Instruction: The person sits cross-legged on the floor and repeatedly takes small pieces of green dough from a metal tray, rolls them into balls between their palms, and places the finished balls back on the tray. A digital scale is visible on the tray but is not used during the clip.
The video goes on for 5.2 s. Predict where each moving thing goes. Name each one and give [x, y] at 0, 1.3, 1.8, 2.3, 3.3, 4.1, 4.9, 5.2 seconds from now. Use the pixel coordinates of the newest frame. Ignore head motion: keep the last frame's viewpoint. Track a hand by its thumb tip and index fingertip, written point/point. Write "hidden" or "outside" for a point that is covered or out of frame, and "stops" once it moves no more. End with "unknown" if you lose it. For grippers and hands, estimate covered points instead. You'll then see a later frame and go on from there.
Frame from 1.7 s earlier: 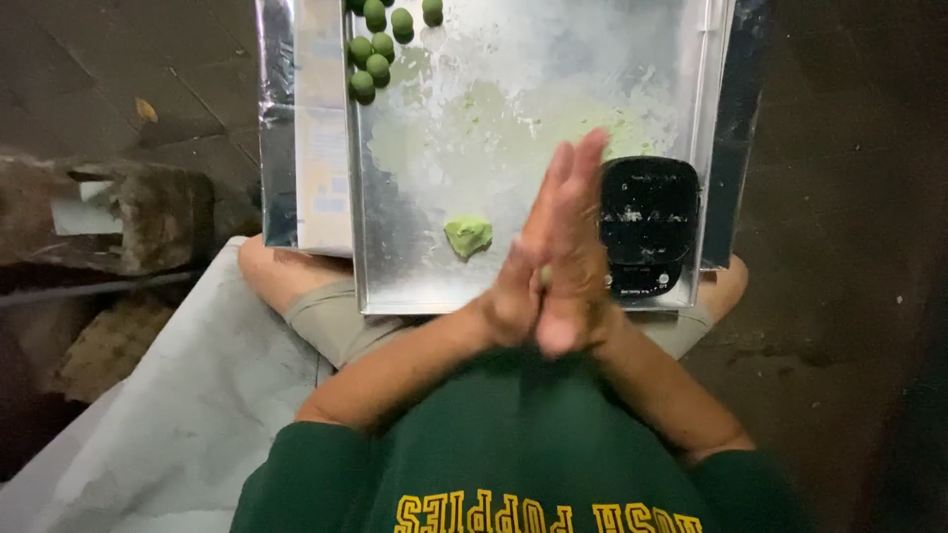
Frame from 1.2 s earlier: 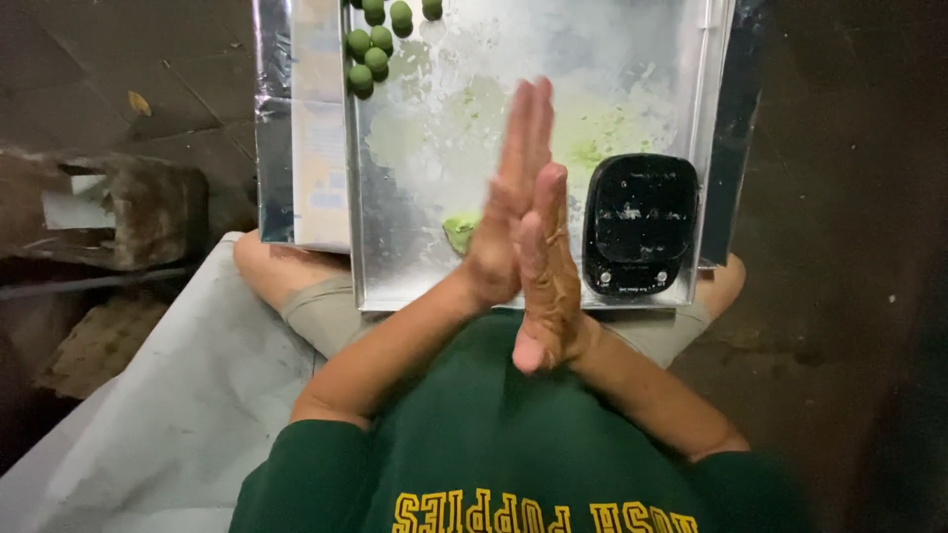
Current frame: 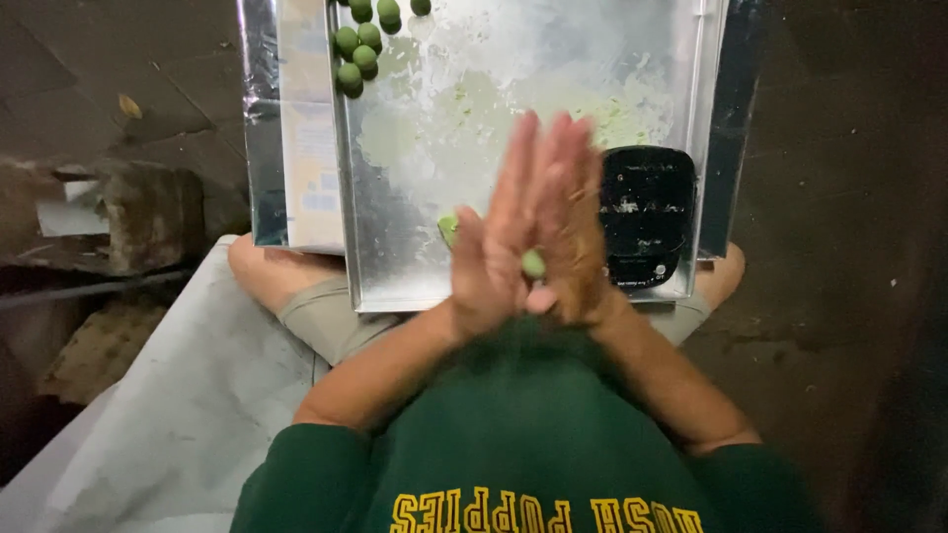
small green dough ball: [533, 265] [554, 264] [538, 223] [524, 237] [540, 241] stops
left hand: [470, 207]/[533, 116] [489, 173]/[526, 94] [467, 161]/[564, 149] [464, 197]/[544, 159] [530, 244]/[529, 235] [533, 246]/[529, 242] [530, 252]/[526, 252] [532, 253]/[526, 251]
right hand: [544, 314]/[557, 183] [555, 289]/[553, 159] [612, 228]/[624, 153] [515, 247]/[527, 209] [528, 251]/[532, 223] stops

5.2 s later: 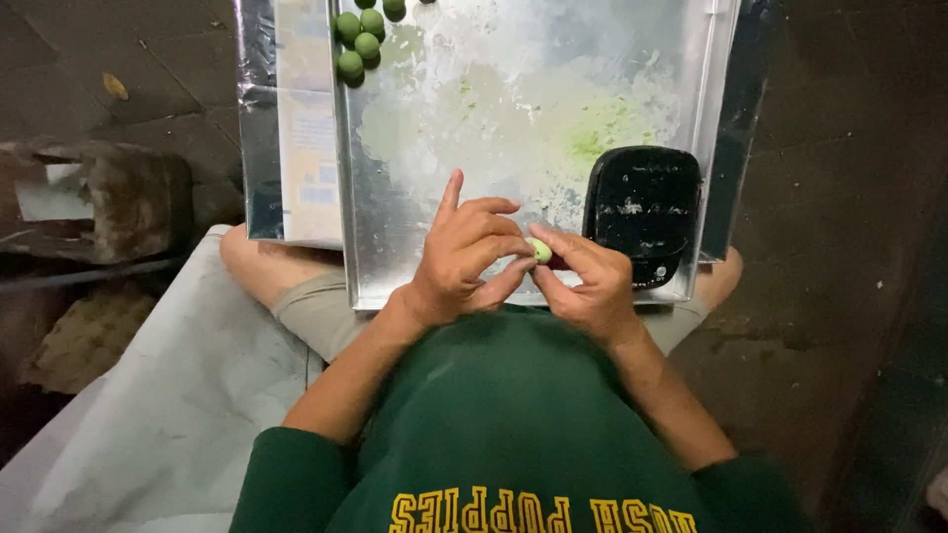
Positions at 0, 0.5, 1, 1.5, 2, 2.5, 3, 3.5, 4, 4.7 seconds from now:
left hand: [534, 258]/[528, 256] [537, 256]/[531, 256] [533, 258]/[532, 254] [527, 258]/[524, 253] [520, 264]/[521, 249] [519, 257]/[516, 256] [507, 256]/[509, 251] [475, 177]/[504, 116] [498, 239]/[536, 144] [498, 229]/[547, 134]
right hand: [532, 260]/[531, 231] [529, 255]/[532, 232] [528, 256]/[530, 233] [528, 270]/[524, 233] [544, 254]/[521, 246] [537, 266]/[529, 239] [543, 270]/[535, 242] [497, 284]/[484, 229] [511, 347]/[499, 211] [505, 361]/[513, 228]

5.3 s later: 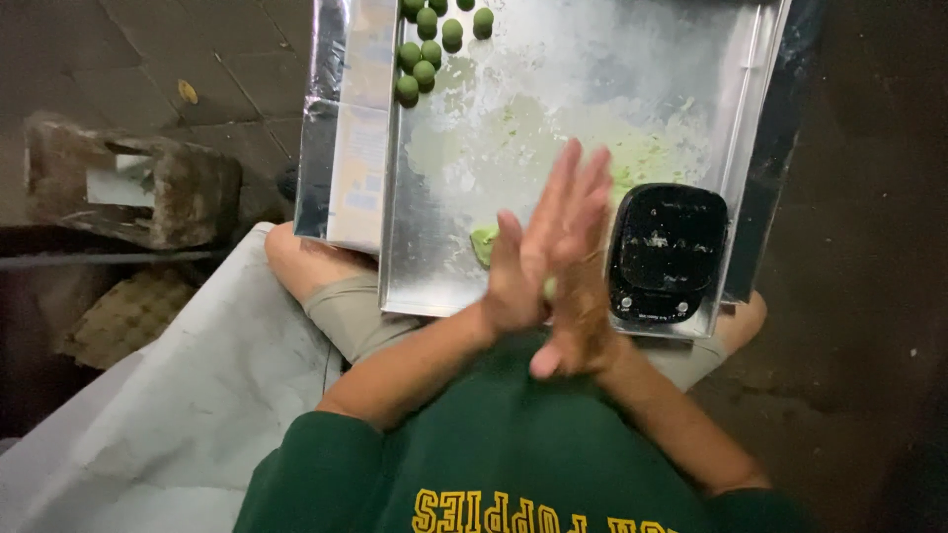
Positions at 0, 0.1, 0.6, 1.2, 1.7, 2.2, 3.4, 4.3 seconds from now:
small green dough ball: [551, 287] [553, 286] [561, 281] [561, 284] [569, 289] [577, 295] [559, 290] hidden
left hand: [519, 229]/[582, 151] [531, 230]/[587, 157] [508, 218]/[582, 150] [490, 219]/[570, 138] [521, 225]/[585, 150] [541, 238]/[610, 169] [508, 219]/[594, 164] [501, 224]/[587, 169]
right hand: [546, 374]/[574, 244] [545, 381]/[572, 248] [545, 364]/[579, 242] [545, 353]/[581, 236] [575, 322]/[618, 207] [575, 349]/[613, 242] [534, 368]/[572, 255] [530, 372]/[557, 262]

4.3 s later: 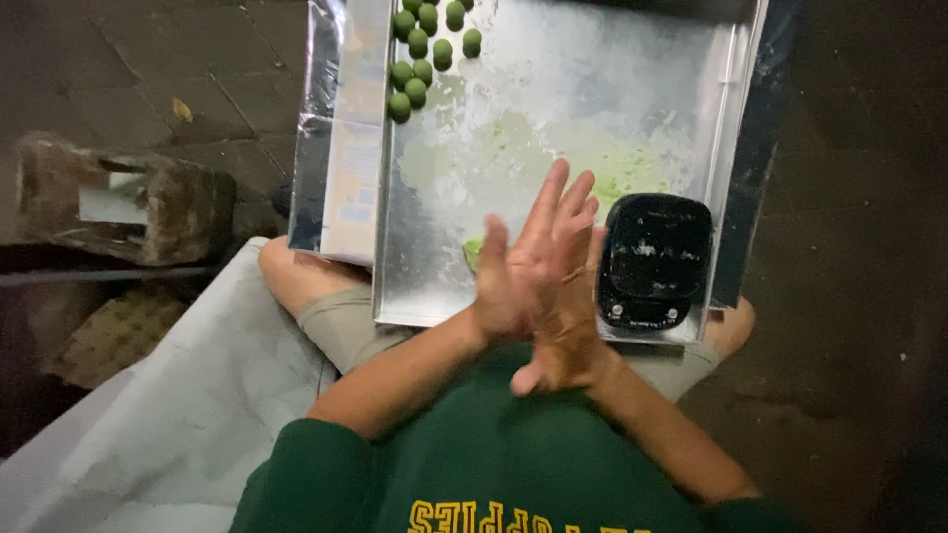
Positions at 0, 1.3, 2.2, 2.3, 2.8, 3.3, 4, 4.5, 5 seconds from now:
small green dough ball: hidden [552, 301] hidden hidden hidden hidden [505, 230] [433, 115] [500, 106]
left hand: [493, 234]/[575, 180] [497, 231]/[571, 188] [490, 229]/[564, 179] [511, 249]/[579, 202] [507, 234]/[571, 189] [497, 230]/[566, 182] [456, 200]/[516, 196] [392, 115]/[426, 106] [474, 251]/[476, 227]
right hand: [524, 378]/[548, 269] [532, 363]/[573, 242] [514, 388]/[538, 263] [524, 387]/[556, 258] [511, 387]/[530, 269] [517, 372]/[536, 261] [659, 280]/[658, 180] [662, 292]/[651, 238] [618, 312]/[617, 276]

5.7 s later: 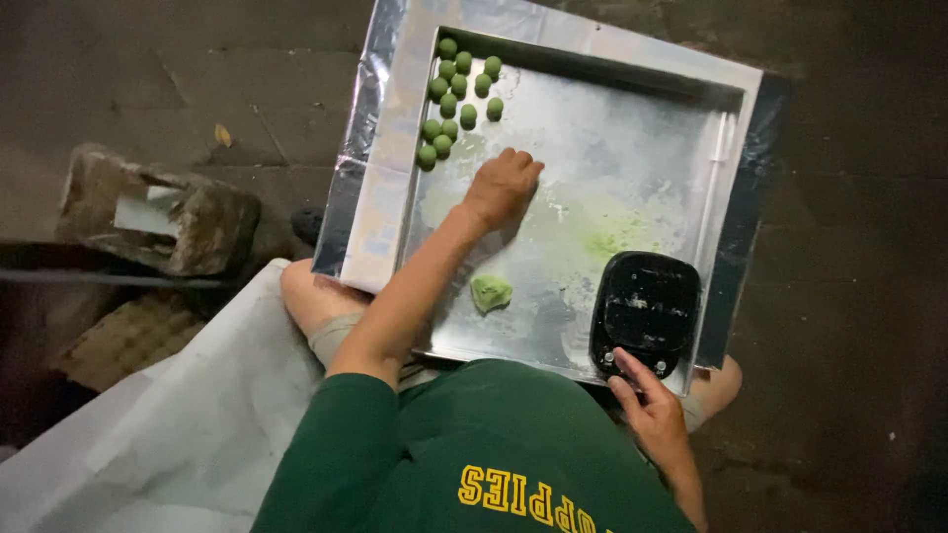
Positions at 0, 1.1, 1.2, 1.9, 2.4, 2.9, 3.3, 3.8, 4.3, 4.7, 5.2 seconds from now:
large green dough lump: [490, 293] [516, 316] [513, 319] [535, 328] [548, 349] [494, 302] [488, 287] stops
medium green dough piece: hidden hidden hidden hidden hidden [624, 333] [580, 331] [567, 328] [557, 337] [614, 317] [633, 309]
left hand: [514, 181]/[526, 180] [518, 322]/[522, 287] [515, 321]/[523, 286] [543, 339]/[555, 298] [556, 373]/[566, 331] [502, 317]/[502, 290] [549, 327]/[559, 297] [558, 330]/[566, 317] [529, 304]/[533, 299] [481, 296]/[482, 289] [473, 291]/[475, 281]
right hand: [613, 381]/[618, 349] [559, 325]/[555, 322] [549, 312]/[546, 327] [559, 310]/[566, 337] [553, 352]/[554, 353] [645, 311]/[606, 344] [570, 346]/[577, 348] [553, 340]/[561, 321] [556, 338]/[561, 325] [626, 317]/[627, 307] [634, 316]/[653, 299]

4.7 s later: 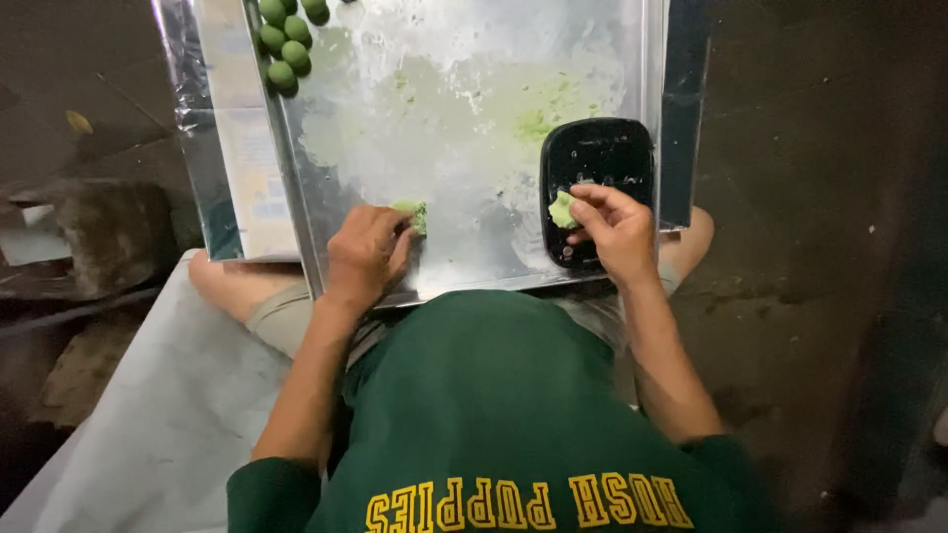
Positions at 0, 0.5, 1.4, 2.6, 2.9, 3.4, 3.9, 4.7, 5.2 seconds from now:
medium green dough piece: [563, 210] [582, 194] [508, 243] [575, 200] [567, 207] [487, 243] [504, 262] stops
left hand: [410, 229]/[408, 222] [398, 227]/[396, 216] [495, 239]/[497, 227] [390, 221]/[391, 217] [391, 214]/[394, 203] [484, 247]/[487, 234] [491, 256]/[499, 266] [497, 250]/[500, 270] [495, 255]/[499, 276]
right hand: [574, 206]/[575, 195] [584, 202]/[600, 178] [509, 259]/[516, 228] [586, 201]/[597, 178] [554, 214]/[568, 192] [485, 262]/[491, 228] [489, 276]/[494, 250] [482, 273]/[482, 245] [484, 272]/[482, 250]

